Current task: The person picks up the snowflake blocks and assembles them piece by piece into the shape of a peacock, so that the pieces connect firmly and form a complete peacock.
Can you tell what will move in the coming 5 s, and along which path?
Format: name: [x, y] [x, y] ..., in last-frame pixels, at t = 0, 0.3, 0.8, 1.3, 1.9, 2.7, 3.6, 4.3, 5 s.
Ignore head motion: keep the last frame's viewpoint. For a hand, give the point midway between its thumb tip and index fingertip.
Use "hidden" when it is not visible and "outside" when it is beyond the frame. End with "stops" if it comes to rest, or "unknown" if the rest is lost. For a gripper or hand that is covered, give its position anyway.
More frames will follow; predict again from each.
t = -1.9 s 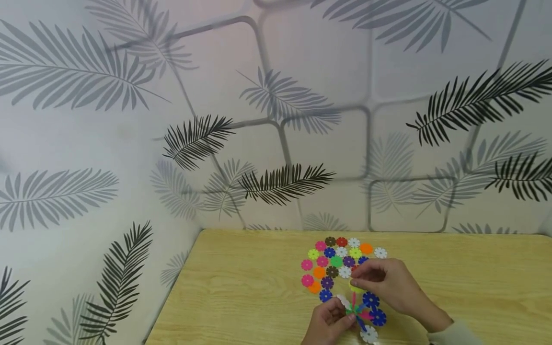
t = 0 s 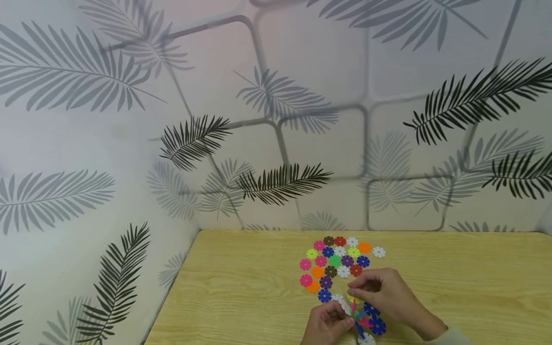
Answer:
yellow snowflake block: [354, 296] [355, 289] [357, 289] [359, 290] [366, 295] [371, 301] [370, 305] [367, 308] [365, 306]
white snowflake block: [379, 252] [379, 252] [378, 253] [378, 253] [374, 278] [353, 287] stops
right hand: [345, 282] [347, 271] [357, 254] [370, 252] [364, 269] [345, 274] [345, 278] stops

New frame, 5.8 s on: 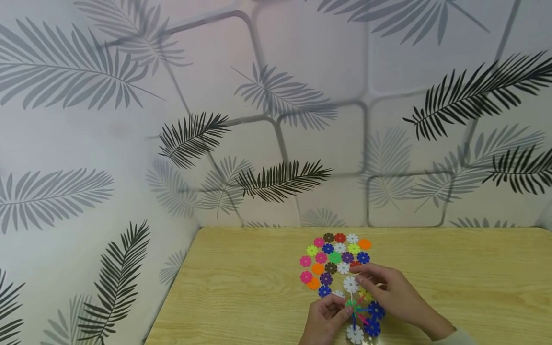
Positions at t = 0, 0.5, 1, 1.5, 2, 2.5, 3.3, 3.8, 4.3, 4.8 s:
multicolored snowflake block assembly: [357, 309] [353, 303] [339, 291] [333, 289] [332, 290] [332, 289] [336, 291] stops
yellow snowflake block: [366, 294] [358, 284] [333, 272] [320, 274] [317, 280] [316, 281] [319, 282] stops
white snowflake block: [350, 284] [342, 281] [319, 280] [311, 288] [311, 297] [311, 297] [315, 299] stops
white snowflake block: [338, 294] hidden hidden hidden hidden [356, 314] [373, 302] [373, 303] [375, 307] [372, 309]
left hand: [347, 295] [343, 292] [333, 286] [325, 275] [328, 277] [328, 277] [331, 281] [333, 282] stops
right hand: [348, 267] [356, 264] [356, 275] [348, 288] [338, 294] [350, 303] [367, 294] [368, 294] [369, 297] [368, 300]

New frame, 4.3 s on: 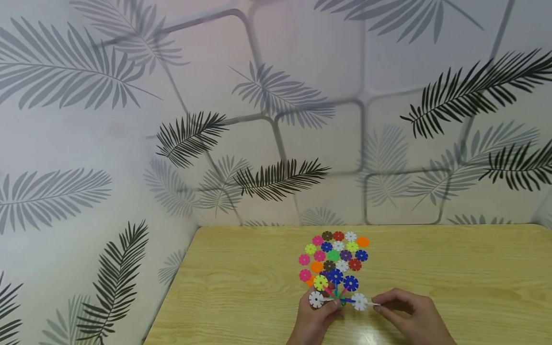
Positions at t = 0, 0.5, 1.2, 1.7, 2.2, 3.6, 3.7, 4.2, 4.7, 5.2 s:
red snowflake block: [354, 265] [354, 265] [354, 265] [354, 265] [355, 268] [373, 292] [372, 293] [370, 292] [372, 286] [372, 290]
right hand: [367, 294] [367, 297] [367, 299] [368, 277] [351, 267] [368, 277] [367, 277] [364, 276] [367, 273] [366, 282]

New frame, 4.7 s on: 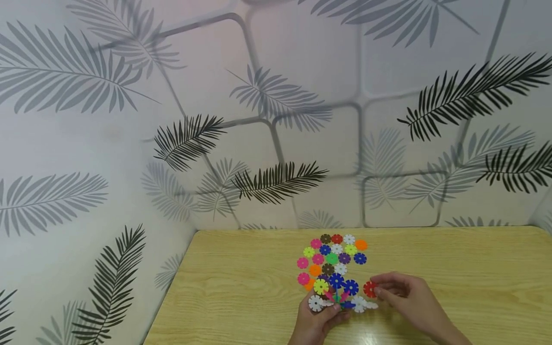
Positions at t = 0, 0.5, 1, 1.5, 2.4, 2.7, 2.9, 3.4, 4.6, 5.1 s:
red snowflake block: [371, 288] [371, 293] [369, 301] [367, 300] stops
right hand: [366, 276] [365, 285] [363, 289] [362, 291] [363, 290] [363, 292] stops

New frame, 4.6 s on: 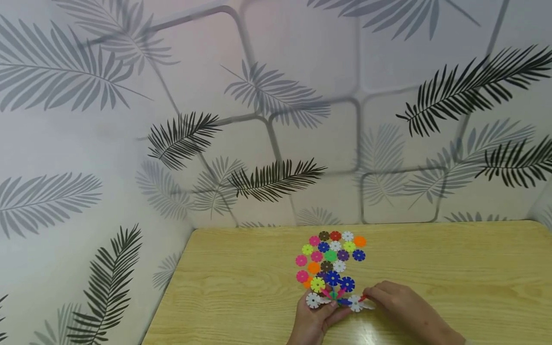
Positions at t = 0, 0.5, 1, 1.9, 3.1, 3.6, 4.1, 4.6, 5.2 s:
white snowflake block: [367, 307] [368, 308] [367, 304] [368, 305] [371, 309] stops
red snowflake block: [363, 298] [363, 300] [365, 295] [366, 296] [368, 300] [372, 306] stops
blue snowflake block: [359, 255] [359, 255] [359, 255] [364, 265] [366, 286] [367, 290] [368, 292] stops
right hand: [362, 289] [362, 292] [358, 283] [356, 264] [362, 278] [362, 283] [361, 286] [365, 280] [352, 242]

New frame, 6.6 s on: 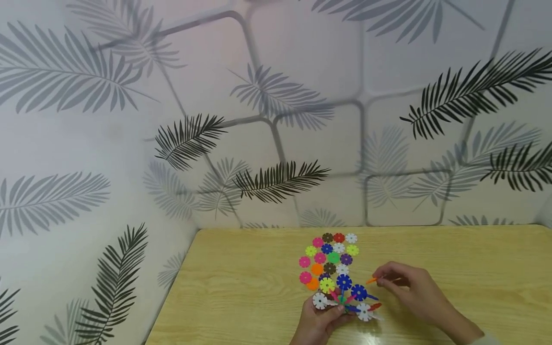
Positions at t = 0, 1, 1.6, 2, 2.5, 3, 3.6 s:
orange snowflake block: [373, 281] [370, 289] [368, 287] [371, 290] stops
yellow snowflake block: [352, 250] [352, 250] [352, 250] [352, 250] [352, 250] [356, 259] [365, 270]
right hand: [369, 270] [365, 280] [364, 278] [365, 267] [350, 247] [351, 255] [361, 261]

